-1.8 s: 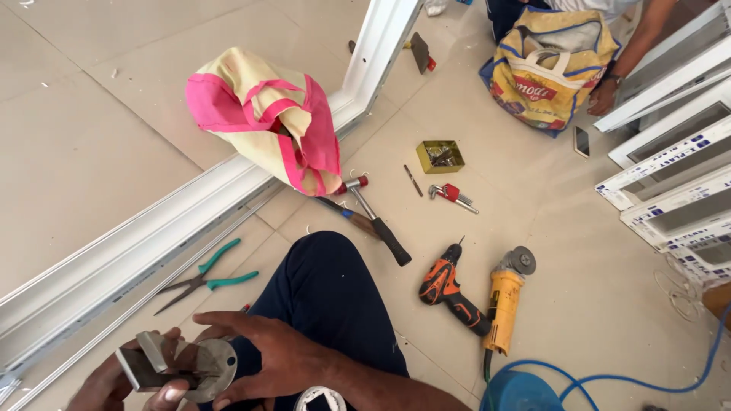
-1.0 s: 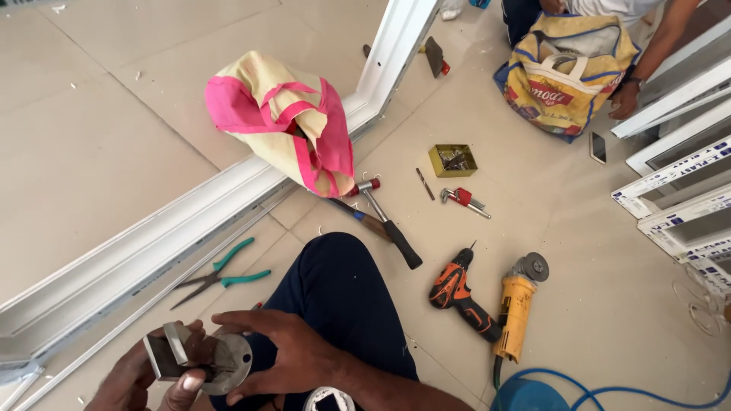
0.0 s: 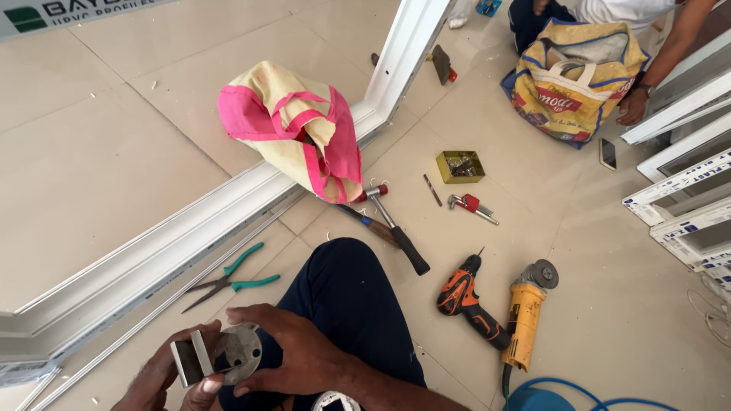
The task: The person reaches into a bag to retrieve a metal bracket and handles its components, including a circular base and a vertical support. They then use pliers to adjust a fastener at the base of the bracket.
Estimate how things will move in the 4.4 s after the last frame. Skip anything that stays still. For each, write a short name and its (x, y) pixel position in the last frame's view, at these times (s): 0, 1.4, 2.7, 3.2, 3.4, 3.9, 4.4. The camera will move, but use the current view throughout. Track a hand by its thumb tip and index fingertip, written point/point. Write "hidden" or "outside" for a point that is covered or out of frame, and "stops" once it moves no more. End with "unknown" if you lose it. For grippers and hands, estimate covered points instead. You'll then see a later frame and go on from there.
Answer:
stainless steel slotted bracket with round base: (217, 355) (267, 368) (210, 360) (216, 354) (216, 356) (207, 373) outside
left hand: (216, 362)/(211, 323) outside/(231, 356) (164, 358)/(173, 338) (160, 357)/(175, 338) (162, 357)/(180, 339) (124, 377)/(172, 345) outside/(153, 399)
right hand: (237, 394)/(234, 316) (257, 390)/(250, 335) (265, 391)/(254, 363) (277, 382)/(265, 354) (279, 382)/(266, 356) (266, 405)/(262, 374) outside

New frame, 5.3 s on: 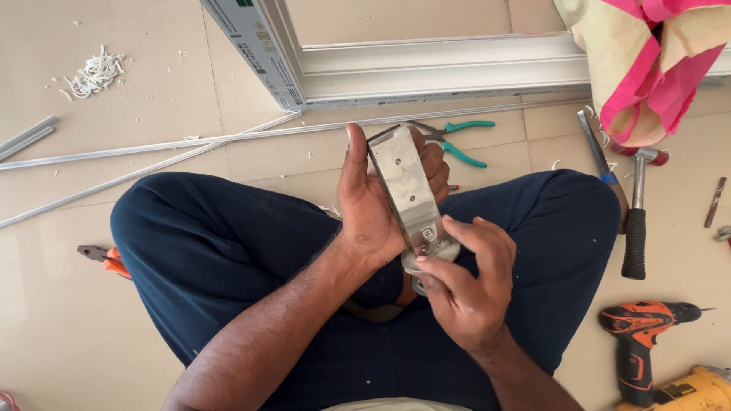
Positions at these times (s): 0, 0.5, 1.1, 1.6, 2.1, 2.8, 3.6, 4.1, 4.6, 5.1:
stainless steel slotted bracket with round base: (411, 199) (410, 191) (412, 190) (443, 204) (449, 202) (477, 189) (468, 186) (457, 186) (436, 155) (432, 156)
left hand: (345, 126)/(408, 162) (337, 129)/(409, 157) (355, 134)/(414, 159) (423, 149)/(443, 169) (427, 136)/(424, 129) (456, 163)/(462, 144) (449, 158)/(460, 153) (465, 166)/(455, 154) (425, 130)/(432, 122) (421, 131)/(423, 118)
right hand: (417, 266)/(424, 257) (415, 264)/(430, 249) (439, 243)/(446, 209) (440, 235)/(448, 201) (459, 236)/(453, 204) (498, 214)/(469, 188) (494, 212)/(468, 192) (476, 208)/(468, 187) (493, 204)/(504, 166) (442, 267)/(441, 242)

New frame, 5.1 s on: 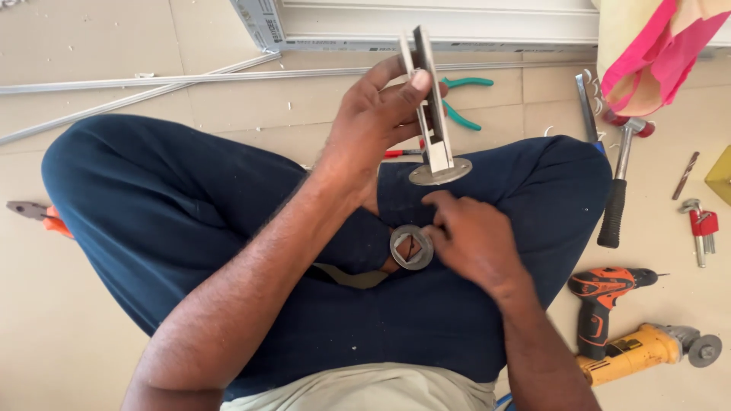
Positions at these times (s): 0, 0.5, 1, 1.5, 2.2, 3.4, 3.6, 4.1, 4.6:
stainless steel slotted bracket with round base: (431, 111) (451, 128) (451, 167) (482, 136) (474, 139) (473, 117) (453, 107) stops
round steel cover ring with square hole: (411, 248) (401, 253) (543, 111) (507, 127) (480, 139) (450, 152) (435, 136) (440, 129) (441, 131)
left hand: (422, 79)/(421, 63) (461, 121)/(451, 63) (470, 159)/(455, 103) (467, 165)/(434, 47) (468, 166)/(457, 61) (475, 159)/(463, 82) (464, 144)/(448, 65) (449, 151)/(446, 59) (453, 148)/(450, 62)
right hand: (429, 232)/(429, 206) (407, 244)/(413, 227) (544, 136)/(576, 108) (472, 171)/(489, 145) (490, 170)/(539, 129) (482, 106)/(547, 41) (492, 138)/(567, 35) (416, 176)/(481, 56) (414, 172)/(487, 51)

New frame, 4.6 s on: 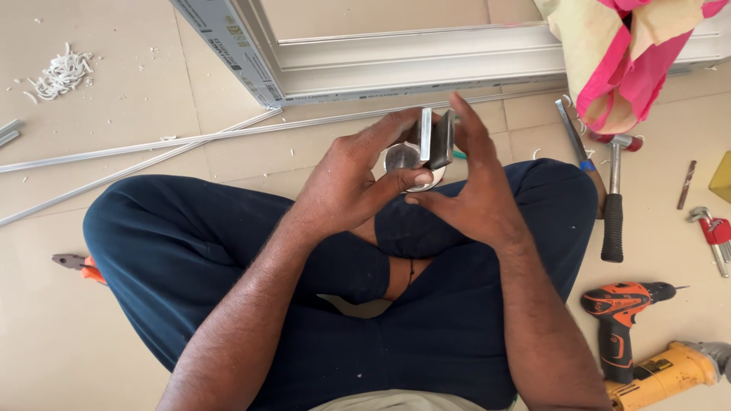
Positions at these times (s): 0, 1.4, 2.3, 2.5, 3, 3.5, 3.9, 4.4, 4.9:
stainless steel slotted bracket with round base: (426, 148) (418, 143) (424, 148) (422, 146) (426, 150) (422, 145) (420, 145) (409, 139) (383, 122)
round steel cover ring with square hole: (413, 166) (400, 158) (399, 168) (399, 166) (402, 168) (403, 167) (405, 166) (413, 162) (430, 161)
left hand: (429, 179)/(419, 110) (426, 174)/(416, 106) (431, 186)/(423, 113) (431, 184)/(421, 111) (434, 185)/(425, 114) (431, 182)/(418, 109) (428, 180)/(414, 108) (418, 169)/(407, 101) (373, 139)/(378, 83)
right hand: (404, 204)/(452, 98) (397, 204)/(430, 115) (397, 199)/(420, 141) (398, 202)/(422, 134) (398, 202)/(445, 99) (400, 201)/(449, 101) (399, 201)/(454, 98) (401, 201)/(454, 94) (403, 216)/(475, 98)

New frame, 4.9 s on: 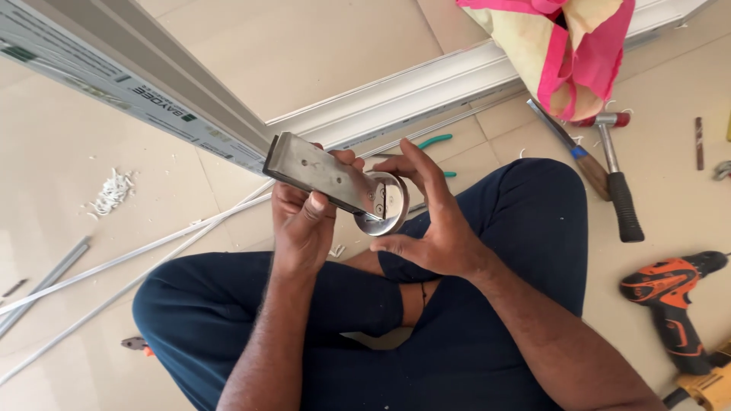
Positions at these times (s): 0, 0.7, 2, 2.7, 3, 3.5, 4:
stainless steel slotted bracket with round base: (331, 180) (329, 178) (307, 166) (332, 173) (351, 177) (368, 183) (407, 197)
round steel cover ring with square hole: (380, 203) (381, 206) (328, 191) (352, 197) (378, 177) (380, 184) (443, 186)
left hand: (321, 198)/(322, 151) (306, 191)/(310, 143) (265, 164)/(295, 136) (295, 164)/(336, 145) (321, 172)/(346, 164) (345, 179)/(368, 173) (385, 221)/(386, 184)
right hand: (373, 254)/(405, 143) (374, 248)/(394, 152) (376, 238)/(383, 158) (372, 227)/(373, 162) (371, 214)/(402, 160) (375, 203)/(406, 144) (504, 190)/(454, 147)

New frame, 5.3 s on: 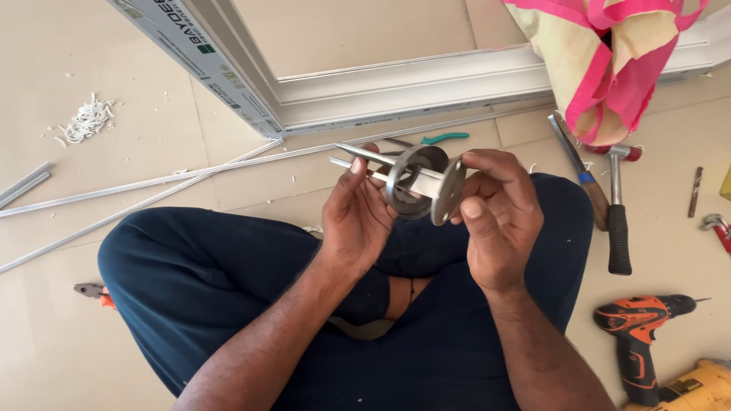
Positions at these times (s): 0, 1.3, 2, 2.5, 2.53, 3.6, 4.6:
stainless steel slotted bracket with round base: (400, 178) (384, 175) (396, 184) (400, 190) (401, 191) (430, 216) (430, 193)
round steel cover ring with square hole: (417, 182) (440, 181) (433, 172) (434, 173) (433, 173) (436, 174) (451, 181)
left hand: (356, 158)/(380, 151) (370, 195)/(354, 145) (406, 221)/(374, 164) (417, 231)/(385, 172) (420, 233)/(388, 175) (441, 237)/(435, 207) (446, 231)/(418, 152)
right hand: (467, 200)/(468, 162) (443, 213)/(476, 164) (447, 203)/(464, 136) (435, 199)/(460, 138) (435, 198)/(461, 138) (458, 171)/(456, 166) (479, 168)/(469, 171)

